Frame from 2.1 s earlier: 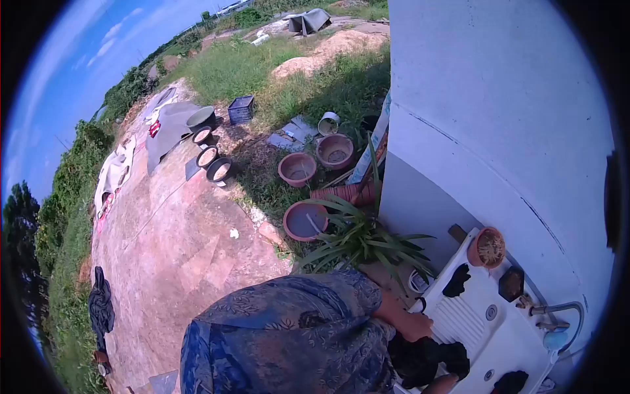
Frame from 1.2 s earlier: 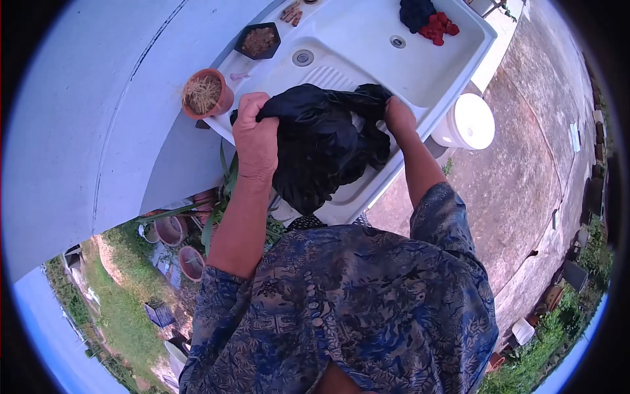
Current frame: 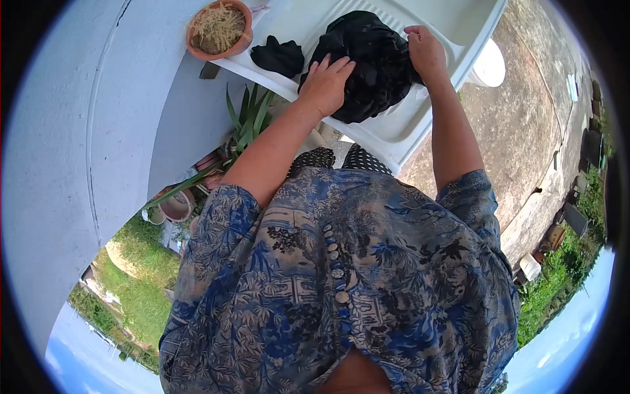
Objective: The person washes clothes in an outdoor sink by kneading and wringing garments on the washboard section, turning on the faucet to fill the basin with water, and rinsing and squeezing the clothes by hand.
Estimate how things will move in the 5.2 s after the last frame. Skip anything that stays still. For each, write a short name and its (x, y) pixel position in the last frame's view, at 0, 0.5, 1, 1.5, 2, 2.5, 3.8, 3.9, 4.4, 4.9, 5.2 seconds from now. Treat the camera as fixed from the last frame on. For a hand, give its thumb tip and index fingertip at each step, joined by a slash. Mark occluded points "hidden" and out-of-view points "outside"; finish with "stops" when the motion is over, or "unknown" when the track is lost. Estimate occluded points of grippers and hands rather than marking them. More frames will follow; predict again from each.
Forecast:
left hand: (334, 84)/(352, 61) (343, 102)/(357, 89) (348, 95)/(351, 85) (349, 94)/(351, 82) (351, 95)/(352, 82) (351, 94)/(351, 82) (348, 94)/(346, 83) (348, 94)/(347, 83) (333, 47)/(333, 42) (366, 45)/(382, 39) (376, 52)/(388, 44)
right hand: (408, 35)/(403, 32) (372, 37)/(376, 37) (343, 58)/(345, 56) (367, 23)/(371, 22) (367, 20)/(370, 19) (403, 22)/(403, 26) (419, 21)/(423, 24) (407, 32)/(413, 34) (365, 58)/(367, 49) (370, 45)/(363, 30) (382, 32)/(377, 30)

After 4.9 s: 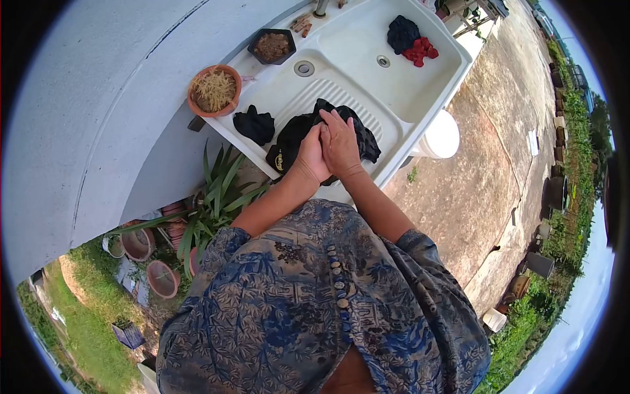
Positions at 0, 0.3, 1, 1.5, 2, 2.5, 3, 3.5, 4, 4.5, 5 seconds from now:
black garment with printed logo: (320, 140) (316, 142) (326, 140) (316, 143) (322, 148) (325, 129) (322, 136) (328, 132) (335, 130) (328, 132) (327, 138)
left hand: (324, 124)/(337, 120) (330, 131)/(341, 124) (320, 120)/(336, 118) (332, 130)/(343, 134) (312, 110)/(318, 104) (289, 96)/(316, 103) (311, 107)/(328, 107) (312, 82)/(331, 85) (308, 150)/(295, 130) (310, 170)/(317, 154) (310, 170)/(317, 152)
right hand: (326, 125)/(323, 112) (339, 113)/(336, 111) (360, 111)/(351, 110) (329, 119)/(319, 125) (361, 148)/(365, 152) (312, 142)/(312, 140) (319, 112)/(318, 101) (366, 117)/(358, 121) (377, 134)/(382, 136) (307, 123)/(306, 120) (332, 121)/(341, 114)

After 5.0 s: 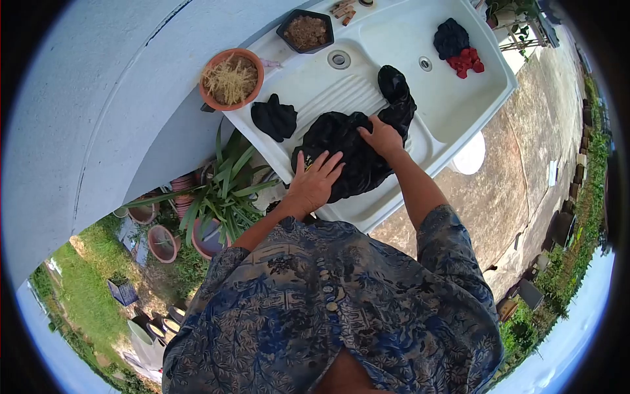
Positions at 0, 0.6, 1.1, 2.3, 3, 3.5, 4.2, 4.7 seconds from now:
black garment with printed logo: (352, 146) (362, 144) (348, 144) (353, 152) (347, 149) (346, 153) (362, 154) (367, 130)
left hand: (328, 180)/(339, 162) (317, 158)/(318, 128) (321, 180)/(328, 171) (328, 174)/(327, 143) (331, 192)/(347, 178) (325, 199)/(344, 189) (344, 147)/(346, 109) (309, 111)/(312, 104)
right hand: (361, 127)/(372, 119) (446, 111)/(437, 107) (335, 133)/(335, 130) (386, 128)/(391, 131) (371, 144)/(370, 135) (373, 124)/(379, 125) (376, 182)/(391, 168) (436, 149)/(435, 150)

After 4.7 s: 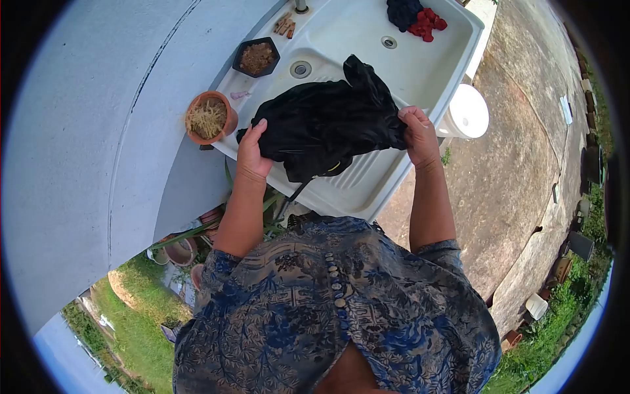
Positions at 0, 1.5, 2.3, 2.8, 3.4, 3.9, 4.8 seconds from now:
black garment with printed logo: (325, 120) (328, 137) (330, 134) (335, 134) (333, 137) (337, 127) (341, 131)
left hand: (268, 122)/(273, 116) (286, 160)/(288, 160) (285, 162)/(284, 161) (284, 172)/(280, 168) (298, 140)/(291, 127) (300, 168)/(294, 164) (297, 184)/(296, 178)
right hand: (402, 113)/(402, 115) (339, 132)/(342, 128) (364, 94)/(367, 90) (381, 90)/(383, 82) (354, 104)/(349, 98) (369, 116)/(374, 108) (327, 134)/(316, 121)

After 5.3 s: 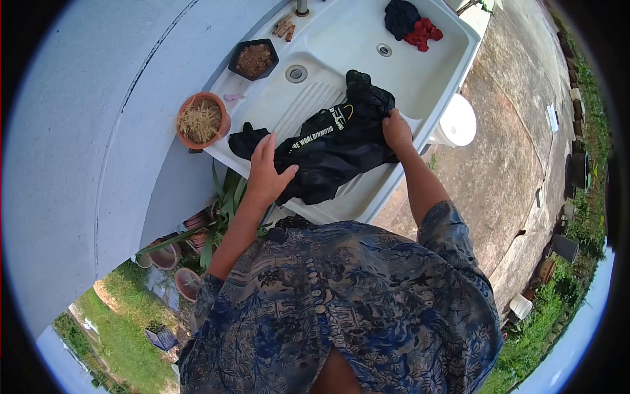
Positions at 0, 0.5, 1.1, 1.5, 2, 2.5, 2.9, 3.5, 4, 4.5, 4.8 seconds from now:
black garment with printed logo: (337, 140) (328, 143) (325, 152) (324, 139) (333, 135) (332, 143) (328, 135) (323, 141) stops
small white soap bar: hidden (389, 147) (404, 154) (417, 160) (434, 169) (375, 111) hidden hidden hidden (439, 105) (411, 14)
left hand: (291, 168)/(273, 139) (280, 169)/(283, 149) (267, 187)/(270, 169) (317, 176)/(284, 139) (322, 170)/(303, 143) (302, 155)/(280, 141) (322, 193)/(323, 175) (312, 195)/(306, 169) (316, 194)/(308, 170) (332, 195)/(319, 183) (330, 196)/(314, 182)
right hand: (383, 117)/(389, 110) (389, 129)/(386, 126) (352, 123)/(352, 117) (370, 148)/(382, 129) (425, 147)/(414, 139) (367, 112)/(372, 100) (341, 128)/(337, 120) (348, 132)/(348, 127) (435, 188)/(431, 187) (433, 93)/(428, 89) (413, 7)/(403, 7)

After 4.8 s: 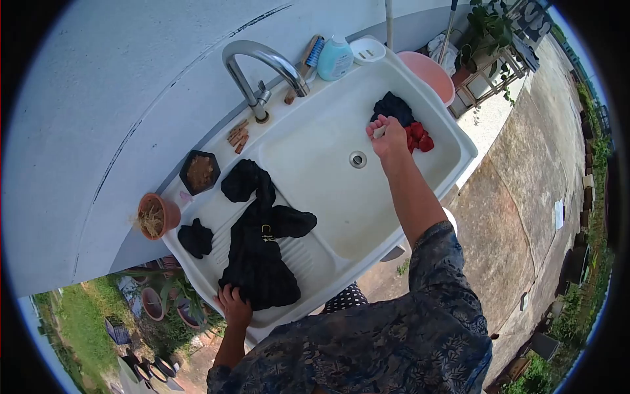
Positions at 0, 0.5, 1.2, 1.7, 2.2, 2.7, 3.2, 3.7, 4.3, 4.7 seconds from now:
black garment with printed logo: (260, 251) (260, 251) (260, 251) (263, 257) (254, 254) (255, 284) (261, 281) (264, 274) (264, 273) (265, 257)
small white soap bar: (379, 131) (370, 51) (363, 51) (363, 51) (363, 51) (363, 51) (363, 51) (363, 51) (363, 51) hidden
left hand: (248, 301)/(236, 288) (247, 302)/(234, 288) (248, 299)/(235, 286) (250, 297)/(235, 283) (221, 275)/(205, 256) (250, 279)/(243, 261) (255, 257)/(248, 247) (250, 256)/(239, 247) (253, 262)/(243, 250) (248, 235)/(240, 223)
right hand: (389, 118)/(379, 116) (397, 44)/(378, 47) (376, 95)/(365, 98) (257, 238)/(263, 220) (263, 260)/(259, 250) (258, 283)/(260, 267) (260, 259)/(264, 245) (260, 251)/(266, 238) (263, 259)/(266, 244) (255, 230)/(258, 217)

